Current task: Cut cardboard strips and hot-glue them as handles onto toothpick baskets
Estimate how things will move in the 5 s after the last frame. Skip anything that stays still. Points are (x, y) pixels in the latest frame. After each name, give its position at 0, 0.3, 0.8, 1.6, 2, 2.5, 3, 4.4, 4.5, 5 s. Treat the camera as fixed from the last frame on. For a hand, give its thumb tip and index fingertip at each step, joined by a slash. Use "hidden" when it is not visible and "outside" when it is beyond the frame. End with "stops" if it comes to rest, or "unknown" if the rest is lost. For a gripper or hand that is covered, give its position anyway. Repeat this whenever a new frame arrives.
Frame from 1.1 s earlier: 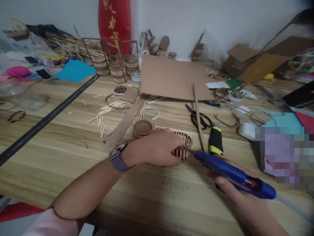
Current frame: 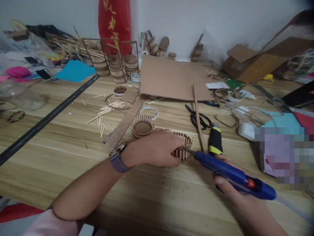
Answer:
right hand: (209, 173)/(210, 176) (209, 174)/(212, 176) (210, 173)/(209, 174) (208, 172)/(211, 175) (209, 173)/(211, 177) (210, 173)/(215, 177) (212, 174)/(210, 163) (210, 175)/(209, 168) (210, 175)/(209, 170) (211, 175)/(208, 167)

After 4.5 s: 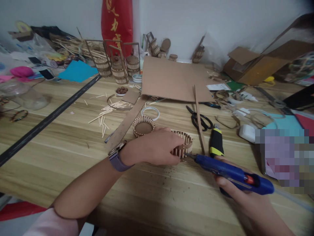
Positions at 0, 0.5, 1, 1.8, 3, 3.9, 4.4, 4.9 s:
blue hot glue gun: (234, 176) (234, 176) (243, 175) (237, 178) (239, 180) (234, 151) (181, 130) (171, 123)
round toothpick basket: (182, 144) (182, 144) (181, 142) (180, 140) (180, 140) (171, 166) (166, 170) (168, 167)
left hand: (176, 157)/(172, 155) (176, 157)/(172, 155) (177, 154)/(170, 151) (175, 152)/(170, 148) (175, 152)/(169, 148) (166, 180)/(162, 180) (159, 183)/(157, 186) (160, 179)/(156, 181)
right hand: (211, 176)/(209, 171) (212, 176)/(209, 168) (217, 171)/(216, 166) (211, 176)/(208, 171) (212, 177)/(209, 175) (205, 160)/(202, 143) (184, 138)/(182, 136) (191, 114)/(200, 120)

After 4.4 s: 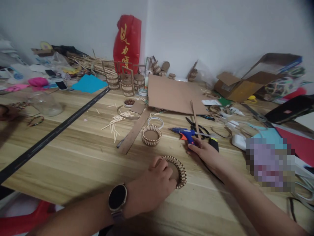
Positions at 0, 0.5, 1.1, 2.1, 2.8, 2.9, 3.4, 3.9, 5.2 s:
round toothpick basket: (173, 172) (174, 171) (182, 155) (180, 157) (183, 160) (183, 160) (183, 163) (181, 157) (175, 148)
long narrow cardboard strip: (196, 125) (197, 130) (280, 93) (204, 96) (199, 99) (199, 98) (197, 97) (191, 92) (237, 108)
left hand: (168, 184)/(166, 187) (168, 182)/(165, 183) (179, 165)/(172, 159) (182, 171)/(183, 164) (191, 179)/(182, 169) (192, 177)/(183, 170) (195, 164)/(179, 166) (188, 159)/(174, 162) (179, 164)/(176, 161)
right hand: (187, 145)/(184, 143) (191, 125)/(199, 130) (243, 110)/(243, 115) (186, 134)/(183, 135) (181, 134)/(180, 136) (181, 135)/(180, 137) (179, 136)/(179, 139) (183, 145)/(180, 139) (177, 163)/(171, 148)

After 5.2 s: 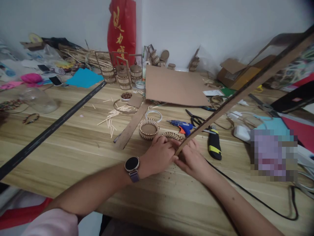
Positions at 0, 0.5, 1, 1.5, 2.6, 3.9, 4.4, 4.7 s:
long narrow cardboard strip: (240, 95) (243, 93) (242, 90) (239, 83) (242, 87) (242, 91) (242, 86) (242, 84)
right hand: (175, 156)/(169, 142) (176, 156)/(168, 140) (175, 156)/(168, 140) (175, 155)/(167, 138) (174, 154)/(172, 152) stops

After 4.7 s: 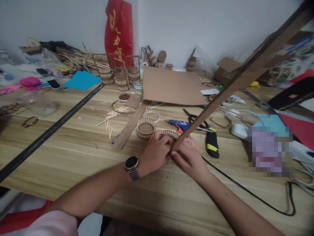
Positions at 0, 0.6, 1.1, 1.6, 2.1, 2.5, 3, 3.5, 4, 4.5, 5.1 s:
round toothpick basket: (170, 139) (169, 139) (168, 142) (168, 143) (173, 146) (174, 147) (174, 147) (174, 148) (169, 143) (166, 131) (166, 131)
round toothpick basket: (146, 128) (146, 128) (147, 128) (146, 118) (172, 133) (173, 134) (172, 134) (172, 134) (150, 121) (148, 135) (205, 215)
long narrow cardboard strip: (235, 83) (236, 86) (233, 89) (241, 82) (244, 76) (244, 73) (241, 74) (240, 77) (240, 79) (190, 78) (190, 78)
left hand: (170, 154)/(172, 153) (170, 155)/(170, 151) (150, 140)/(155, 131) (141, 125)/(144, 127) (165, 137)/(168, 141) (165, 140)/(167, 144) (166, 144)/(168, 144) (170, 143)/(170, 145) (151, 130)/(152, 133) (150, 137)/(146, 142) outside/(190, 221)
right hand: (172, 151)/(170, 153) (172, 152)/(171, 153) (172, 152)/(171, 152) (182, 151)/(178, 143) (193, 148)/(192, 129) (191, 147)/(189, 131) (187, 147)/(186, 132) (187, 146)/(186, 132) (184, 147)/(183, 134) (206, 135)/(211, 140) (181, 136)/(186, 138)

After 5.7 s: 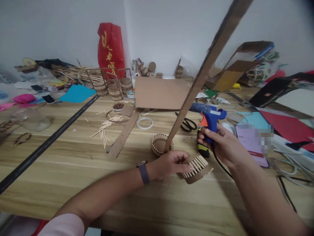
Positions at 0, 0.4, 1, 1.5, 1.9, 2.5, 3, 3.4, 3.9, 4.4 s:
blue hot glue gun: (210, 118) hidden hidden (146, 153) (148, 150) (138, 146) (137, 147) (128, 147) (127, 150) (127, 150)
round toothpick basket: (196, 168) (187, 152) (176, 181) (148, 155) (145, 152) stops
left hand: (201, 172)/(189, 167) (194, 155)/(183, 153) (187, 190)/(182, 182) (155, 164)/(147, 165) (151, 160)/(146, 161) (151, 159)/(146, 160) (148, 160)/(141, 164) (151, 160)/(146, 161) (153, 160)/(149, 157) (153, 162)/(149, 157)
right hand: (201, 129)/(204, 128) (216, 136)/(203, 130) (207, 151)/(194, 149) (192, 160)/(188, 169) (179, 161)/(180, 167) (182, 160)/(180, 168) (185, 158)/(182, 167) (183, 159)/(180, 168) (180, 161)/(177, 172) (179, 161)/(178, 173)

